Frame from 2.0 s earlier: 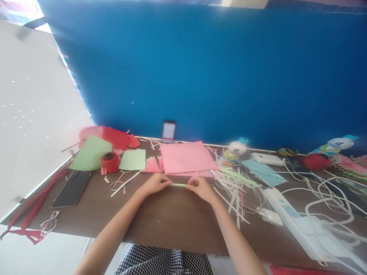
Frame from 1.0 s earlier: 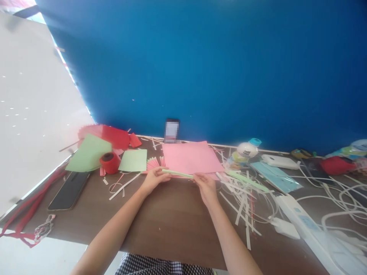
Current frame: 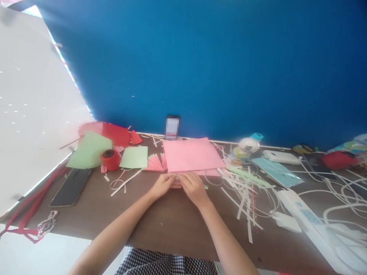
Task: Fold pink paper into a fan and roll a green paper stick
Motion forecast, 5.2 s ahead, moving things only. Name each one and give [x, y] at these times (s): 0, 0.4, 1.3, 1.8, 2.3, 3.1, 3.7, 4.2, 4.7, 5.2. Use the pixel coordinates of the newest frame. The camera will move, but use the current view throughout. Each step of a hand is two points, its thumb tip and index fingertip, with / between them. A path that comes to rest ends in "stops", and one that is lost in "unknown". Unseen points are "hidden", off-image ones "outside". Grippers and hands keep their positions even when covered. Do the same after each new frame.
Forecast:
folded green paper strip: [177, 177] [176, 178] [178, 177] [180, 178] [179, 180] [178, 177] [177, 176] [182, 185] [181, 185] [178, 180]
left hand: [178, 176]/[182, 178] [178, 177]/[182, 182] [178, 178]/[180, 183] [175, 173]/[178, 179] [177, 177]/[178, 179] [177, 175]/[178, 176] [175, 172]/[174, 170] [177, 176]/[177, 174] [179, 177]/[180, 180] [178, 176]/[179, 179]
right hand: [181, 179]/[177, 177] [179, 181]/[177, 183] [180, 179]/[178, 179] [184, 178]/[181, 179] [182, 180]/[179, 181] [181, 181]/[180, 185] [181, 181]/[177, 179] [180, 180]/[176, 178] [180, 179]/[178, 180] [182, 181]/[179, 182]

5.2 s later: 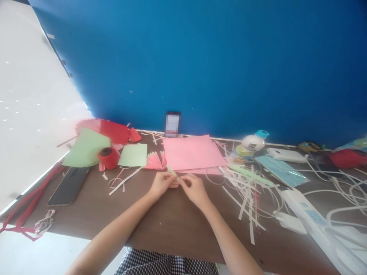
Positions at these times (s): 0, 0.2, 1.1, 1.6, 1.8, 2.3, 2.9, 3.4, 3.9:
folded green paper strip: [178, 179] [175, 175] [173, 173] [173, 173] [174, 174] [170, 173] [172, 171] [183, 177] [184, 177]
left hand: [178, 175]/[179, 178] [179, 176]/[180, 179] [171, 168]/[173, 171] [175, 171]/[175, 171] [176, 172]/[176, 169] [177, 174]/[176, 175] [176, 174]/[177, 175] [181, 180]/[184, 184] [181, 179]/[181, 185]
right hand: [182, 180]/[179, 181] [182, 181]/[179, 184] [181, 182]/[175, 175] [182, 181]/[177, 180] [183, 182]/[177, 182] [181, 182]/[176, 179] [180, 181]/[178, 182] [186, 174]/[187, 175] [189, 173]/[189, 174]

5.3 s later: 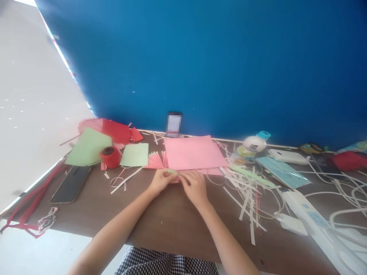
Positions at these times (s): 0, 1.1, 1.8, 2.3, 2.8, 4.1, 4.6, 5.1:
left hand: [177, 174]/[178, 174] [178, 175]/[182, 177] [176, 175]/[182, 174] [176, 172]/[181, 175] [173, 169]/[179, 172] [170, 166]/[172, 167] [172, 168]/[175, 168] [176, 170]/[179, 173]

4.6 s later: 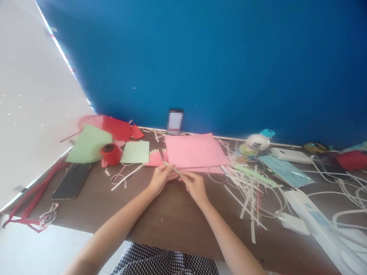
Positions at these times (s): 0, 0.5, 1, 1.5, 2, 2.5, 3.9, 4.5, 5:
folded green paper strip: [178, 172] [173, 171] [171, 171] [175, 171] [176, 191] [171, 191] [172, 195] [177, 184] [180, 185]
left hand: [173, 165]/[176, 166] [177, 168]/[180, 171] [179, 170]/[179, 173] [176, 168]/[178, 170] [181, 177]/[181, 184] [181, 177]/[178, 188] [182, 187]/[188, 188] [181, 182]/[186, 186] [184, 182]/[189, 185]
right hand: [182, 175]/[179, 171] [182, 176]/[178, 175] [180, 178]/[178, 181] [181, 177]/[178, 179] [184, 172]/[181, 171] [183, 177]/[184, 170] [185, 178]/[188, 175] [190, 171]/[191, 169] [185, 175]/[188, 176]

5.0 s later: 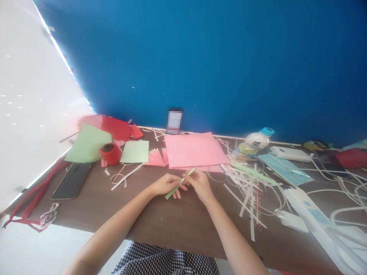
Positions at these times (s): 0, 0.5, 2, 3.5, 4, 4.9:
folded green paper strip: [179, 184] [184, 179] [183, 178] [174, 169] [172, 167] [174, 170]
left hand: [184, 181]/[188, 184] [184, 180]/[187, 185] [179, 180]/[180, 188] [172, 165]/[174, 167] [167, 162]/[170, 164] [173, 166]/[175, 169]
right hand: [184, 174]/[187, 175] [186, 173]/[187, 172] [189, 172]/[192, 168] [179, 173]/[179, 177] [180, 173]/[180, 169] [180, 173]/[181, 172]

